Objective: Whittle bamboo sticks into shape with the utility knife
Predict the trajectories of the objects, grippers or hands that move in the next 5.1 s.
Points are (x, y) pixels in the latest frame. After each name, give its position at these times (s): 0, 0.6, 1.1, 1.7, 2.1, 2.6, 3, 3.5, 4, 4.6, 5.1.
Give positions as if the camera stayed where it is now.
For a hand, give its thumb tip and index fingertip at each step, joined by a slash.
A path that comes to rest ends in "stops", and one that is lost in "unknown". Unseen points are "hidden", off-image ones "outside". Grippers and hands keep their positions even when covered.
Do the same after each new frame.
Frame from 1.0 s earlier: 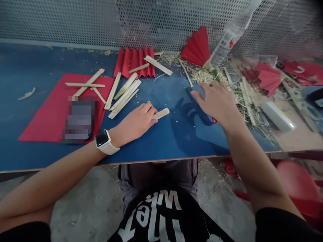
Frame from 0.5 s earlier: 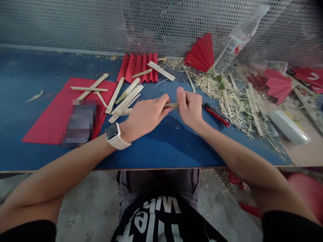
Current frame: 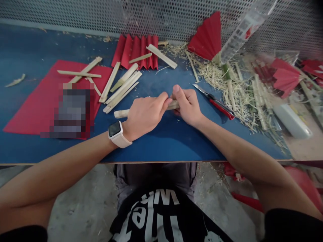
pale bamboo strip: (151, 110) (154, 112) (155, 113) (156, 114) (156, 114) (158, 109) (161, 117) (169, 116) (169, 114) (168, 116) (166, 115)
red and black utility knife: (216, 103) (216, 103) (216, 103) (216, 103) (216, 103) (215, 102) (215, 101) (182, 123) (177, 124) (176, 120) (175, 124)
left hand: (169, 100)/(164, 104) (170, 104)/(164, 106) (170, 106)/(165, 108) (171, 106)/(169, 107) (172, 105)/(170, 105) (170, 111)/(163, 108) (170, 116)/(169, 115) (171, 115)/(162, 118) (167, 114)/(163, 115) (166, 116)/(165, 120) (168, 115)/(162, 120)
right hand: (173, 83)/(167, 108) (177, 80)/(163, 101) (170, 81)/(175, 106) (168, 85)/(177, 108) (168, 84)/(176, 106) (214, 101)/(223, 100) (215, 110)/(216, 98) (186, 130)/(182, 113) (182, 134)/(176, 115) (182, 131)/(177, 112) (189, 141)/(176, 116)

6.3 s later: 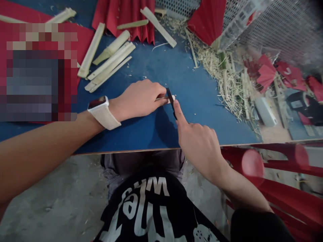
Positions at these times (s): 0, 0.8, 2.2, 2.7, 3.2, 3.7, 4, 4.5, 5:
red and black utility knife: (175, 112) (175, 115) (179, 119) (179, 118) (178, 118) (172, 111) stops
right hand: (187, 129)/(175, 101) (186, 131)/(176, 102) (183, 130)/(180, 107) (184, 130)/(181, 107) (183, 131)/(180, 109) (178, 123)/(174, 102) (178, 124)/(174, 103) (177, 119)/(172, 101) (177, 123)/(174, 103)

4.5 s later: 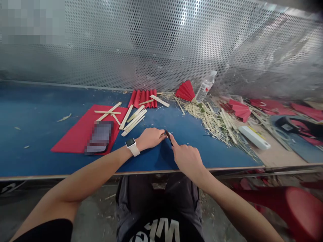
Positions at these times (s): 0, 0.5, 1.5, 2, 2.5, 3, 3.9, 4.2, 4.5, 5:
red and black utility knife: (171, 141) (171, 142) (173, 141) (175, 142) (176, 142) (184, 135) (185, 133) (184, 135) (182, 139) (174, 142)
right hand: (176, 148)/(172, 136) (177, 151)/(173, 137) (180, 149)/(173, 135) (179, 146)/(180, 150) (178, 145)/(180, 150) (183, 138)/(193, 144) (187, 133)/(198, 140) (184, 136)/(188, 136) (183, 142)/(182, 144) (176, 148)/(172, 135)

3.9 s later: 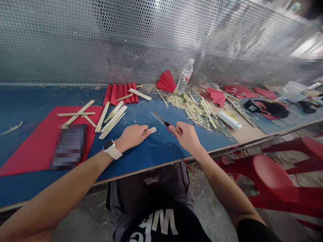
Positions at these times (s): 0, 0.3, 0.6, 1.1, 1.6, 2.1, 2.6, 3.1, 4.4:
red and black utility knife: (169, 126) (168, 128) (167, 133) (159, 137) (160, 139) (158, 136) (155, 133) stops
right hand: (171, 126)/(182, 132) (168, 130)/(172, 128) (168, 136)/(168, 137) (162, 143)/(157, 130) (163, 143)/(158, 132) (168, 146)/(158, 132) (164, 142)/(156, 129) (164, 141)/(155, 128) (166, 144)/(156, 129)

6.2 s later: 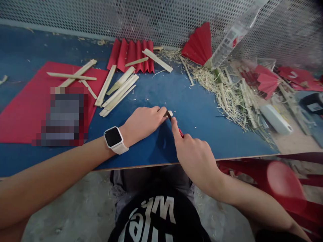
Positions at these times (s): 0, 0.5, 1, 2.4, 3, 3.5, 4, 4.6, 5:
red and black utility knife: (175, 127) (176, 129) (178, 129) (175, 125) (175, 124) (175, 125) (169, 117) (168, 116) (173, 123)
right hand: (189, 143)/(172, 119) (189, 146)/(175, 124) (191, 146)/(177, 124) (181, 137)/(175, 118) (181, 137)/(175, 118) (182, 136)/(175, 117) (180, 129)/(170, 110) (178, 127)/(169, 109) (184, 137)/(174, 117)

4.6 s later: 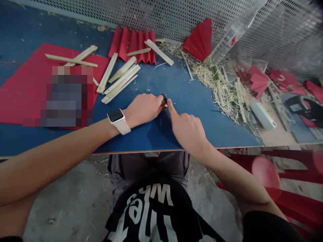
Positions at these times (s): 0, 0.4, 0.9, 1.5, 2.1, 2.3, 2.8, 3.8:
pale bamboo strip: (163, 104) (163, 103) (163, 103) (162, 102) (162, 103) (164, 106) (166, 109) (169, 108)
red and black utility knife: (168, 108) (173, 113) (172, 113) (169, 106) (178, 120) (187, 120) (187, 113) (188, 99)
left hand: (163, 106)/(157, 103) (163, 106)/(158, 103) (163, 106)/(158, 104) (163, 106)/(158, 103) (164, 106)/(157, 103) (164, 109)/(161, 104) (165, 125)/(173, 126) (156, 106)/(163, 101)
right hand: (177, 118)/(169, 101) (182, 127)/(173, 108) (180, 124)/(173, 105) (175, 116)/(170, 98) (182, 132)/(178, 114) (187, 125)/(189, 112) unknown

